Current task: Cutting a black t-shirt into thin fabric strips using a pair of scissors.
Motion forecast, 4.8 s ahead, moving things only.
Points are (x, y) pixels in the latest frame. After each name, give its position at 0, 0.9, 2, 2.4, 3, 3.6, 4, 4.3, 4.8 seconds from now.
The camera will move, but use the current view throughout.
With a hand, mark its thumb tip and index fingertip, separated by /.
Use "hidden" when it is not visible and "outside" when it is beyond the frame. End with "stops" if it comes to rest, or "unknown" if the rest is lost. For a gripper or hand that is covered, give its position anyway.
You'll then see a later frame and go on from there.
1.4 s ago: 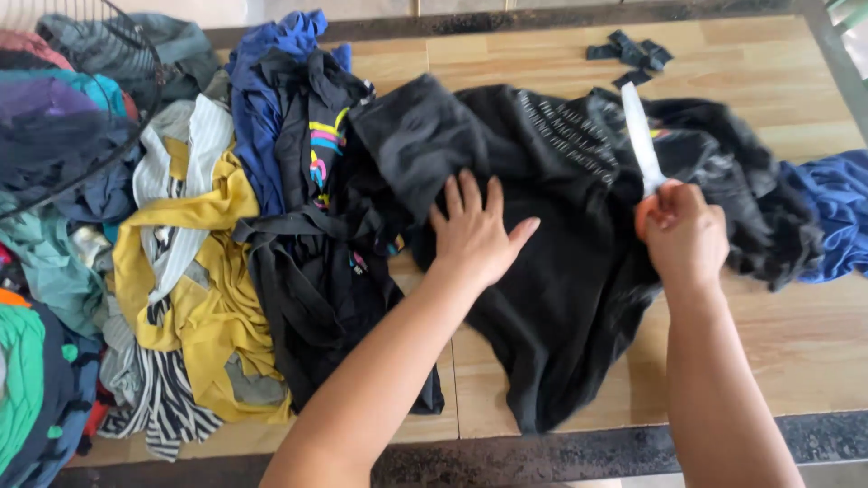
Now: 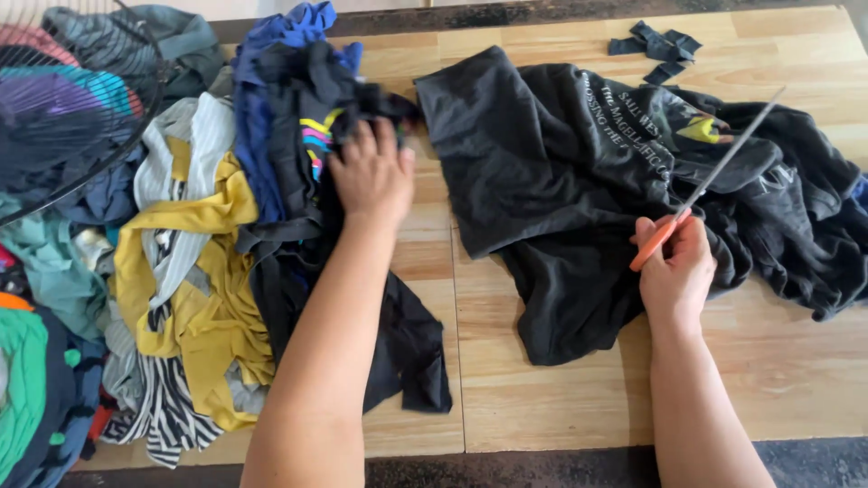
orange-handled scissors: (689, 203) (648, 216) (678, 215) (650, 210) (644, 222) (643, 249) (726, 147) (700, 252) (567, 374)
black t-shirt with white lettering: (597, 197) (601, 182) (595, 188) (585, 185) (585, 177) (576, 193) (602, 164) (608, 201) (610, 194)
black fabric piece with colorful print: (384, 278) (384, 248) stops
left hand: (415, 155)/(393, 127) (453, 107)/(435, 121) (502, 275)/(482, 286) (488, 257)/(469, 264) (497, 237)/(486, 231) (497, 334)/(497, 298) (455, 163)/(468, 131) (475, 284)/(492, 260) (490, 264)/(495, 246)
right hand: (643, 218)/(654, 232) (616, 232)/(639, 238) (636, 228)/(643, 237) (615, 230)/(640, 247) (610, 257)/(623, 249) (639, 277)/(660, 283) (721, 192)/(730, 187) (702, 274)/(718, 275) (589, 405)/(558, 423)

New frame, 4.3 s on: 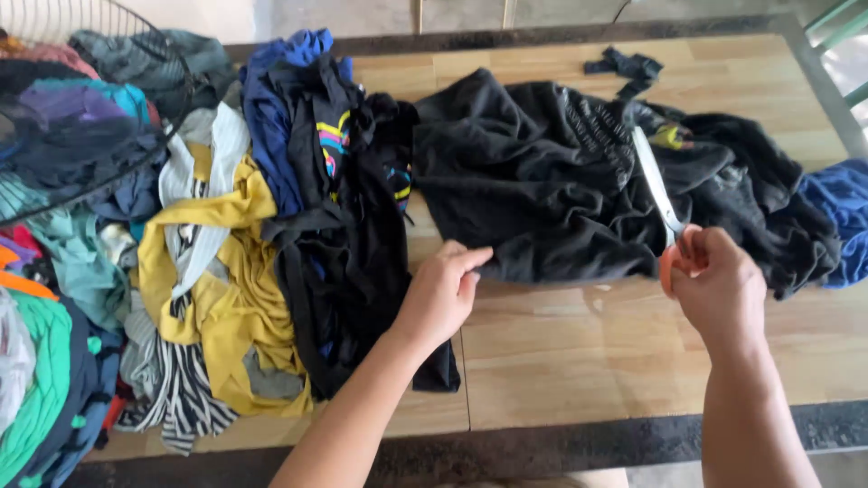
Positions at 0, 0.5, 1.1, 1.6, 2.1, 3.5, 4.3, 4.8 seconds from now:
orange-handled scissors: (673, 228) (563, 341) (541, 348) (549, 347) (550, 365) (656, 248) (548, 270) (575, 343)
left hand: (475, 264)/(489, 241) (487, 245)/(491, 228) (503, 268)/(499, 222) (469, 243)/(455, 223) (485, 258)/(483, 262) (495, 272)/(496, 256) (512, 282)/(521, 266) (511, 276)/(517, 270)
right hand: (676, 247)/(690, 247) (585, 365)/(557, 388) (549, 363)/(538, 399) (554, 358)/(548, 401) (559, 381)/(548, 409) (610, 287)/(625, 281) (549, 289)/(565, 275) (585, 374)/(568, 393)

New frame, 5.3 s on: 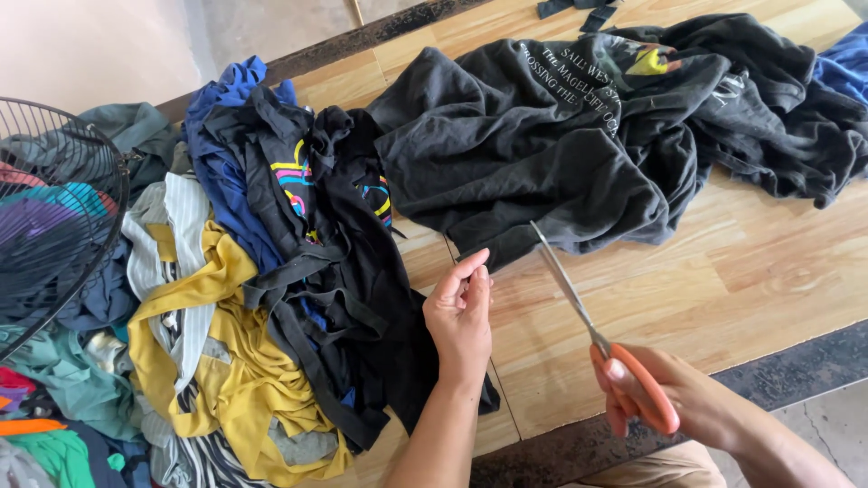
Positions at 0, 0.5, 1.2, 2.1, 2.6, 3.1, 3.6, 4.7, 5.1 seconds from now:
orange-handled scissors: (599, 342) (590, 373) (569, 362) (566, 351) (573, 354) (574, 352) (574, 347) (575, 349) (647, 377)
left hand: (486, 271)/(488, 254) (493, 273)/(497, 260) (505, 279)/(492, 257) (518, 288)/(494, 254) (523, 289)/(494, 251) (527, 294)/(495, 248) (462, 266)/(483, 282) (480, 268)/(481, 271) (466, 263)/(468, 260)
right hand: (604, 355)/(608, 393) (611, 401)/(595, 422) (580, 384)/(572, 409) (573, 373)/(572, 393) (576, 375)/(578, 400) (576, 373)/(584, 397) (581, 370)/(586, 392) (582, 368)/(587, 396) (673, 412)/(656, 422)

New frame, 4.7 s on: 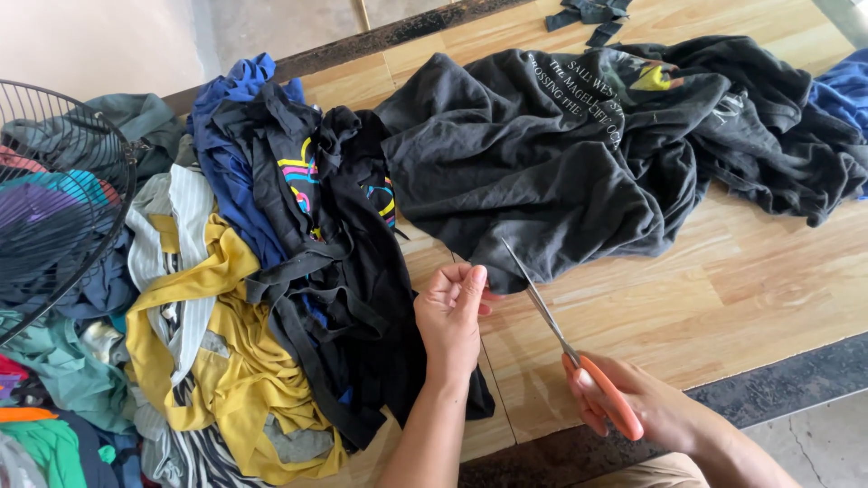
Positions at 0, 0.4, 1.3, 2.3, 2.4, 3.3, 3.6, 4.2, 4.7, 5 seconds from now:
orange-handled scissors: (570, 352) (638, 381) (602, 379) (587, 361) (583, 358) (576, 366) (582, 377) (585, 382) (589, 387) (583, 382)
left hand: (478, 271)/(479, 275) (464, 266)/(466, 263) (462, 268)/(466, 256) (509, 301)/(481, 237) (513, 304)/(484, 238) (478, 273)/(472, 254) (508, 294)/(511, 283) (517, 316)/(525, 303) (490, 288)/(492, 262) (506, 305)/(498, 255)
right hand: (577, 371)/(581, 400) (664, 416)/(647, 426) (624, 408)/(613, 420) (619, 378)/(615, 423) (608, 375)/(610, 420) (583, 388)/(587, 414) (589, 401)/(598, 430) (597, 408)/(599, 436) (593, 412)/(610, 434) (597, 405)/(597, 431)

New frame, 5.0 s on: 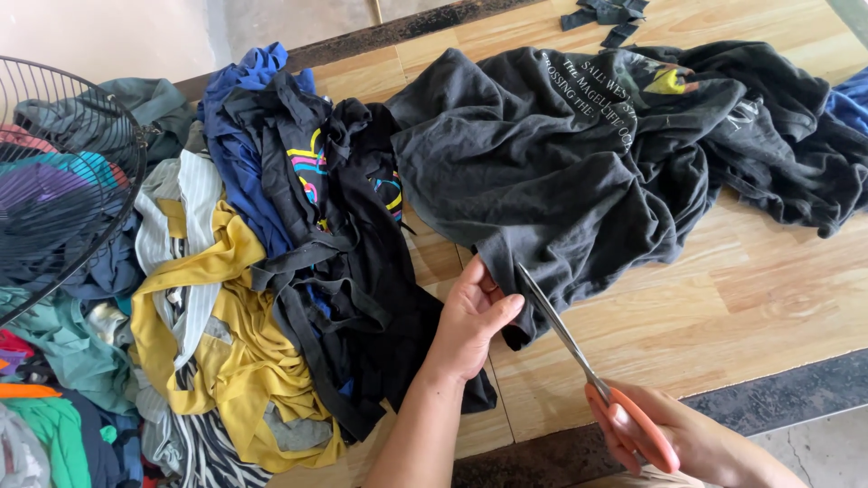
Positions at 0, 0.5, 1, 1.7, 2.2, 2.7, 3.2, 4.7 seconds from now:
orange-handled scissors: (594, 380) (592, 372) (588, 366) (587, 368) (581, 359) (583, 354) (574, 351) (568, 338)
left hand: (520, 298)/(514, 248) (521, 305)/(506, 243) (528, 314)/(517, 243) (523, 296)/(510, 251) (541, 317)/(522, 249) (545, 324)/(529, 259) (518, 295)/(512, 266) (525, 309)/(503, 249)
right hand: (608, 403)/(606, 430) (611, 398)/(600, 423) (602, 392)/(605, 425) (594, 389)/(599, 416) (592, 385)/(592, 409) (592, 379)/(599, 405) (592, 375)/(595, 404) (579, 360)/(578, 387)

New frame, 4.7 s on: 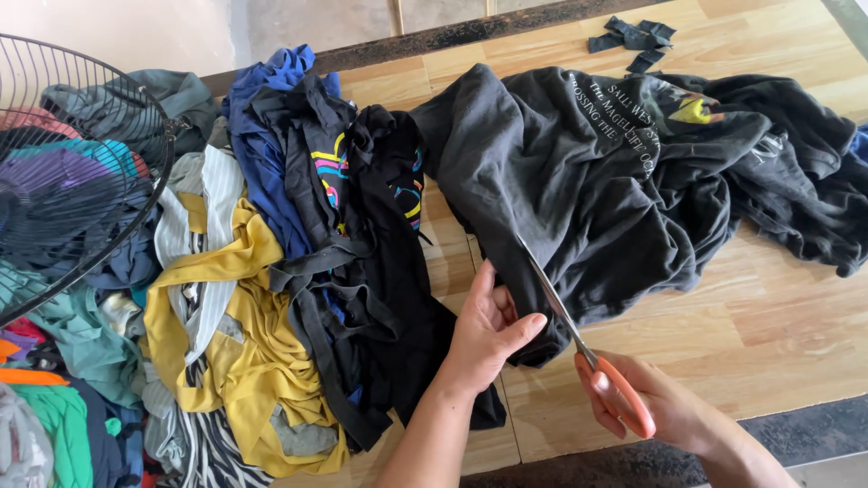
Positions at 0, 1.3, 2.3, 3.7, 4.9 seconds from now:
orange-handled scissors: (580, 347) (593, 368) (585, 359) (589, 355) (598, 362)
left hand: (542, 315)/(520, 253) (505, 281)/(496, 244) (521, 287)/(500, 241) (507, 280)/(507, 244) (508, 283)/(498, 242)
right hand: (592, 369)/(587, 396) (602, 388)/(608, 413) (592, 380)/(601, 407) (600, 372)/(602, 404) (618, 383)/(610, 411)

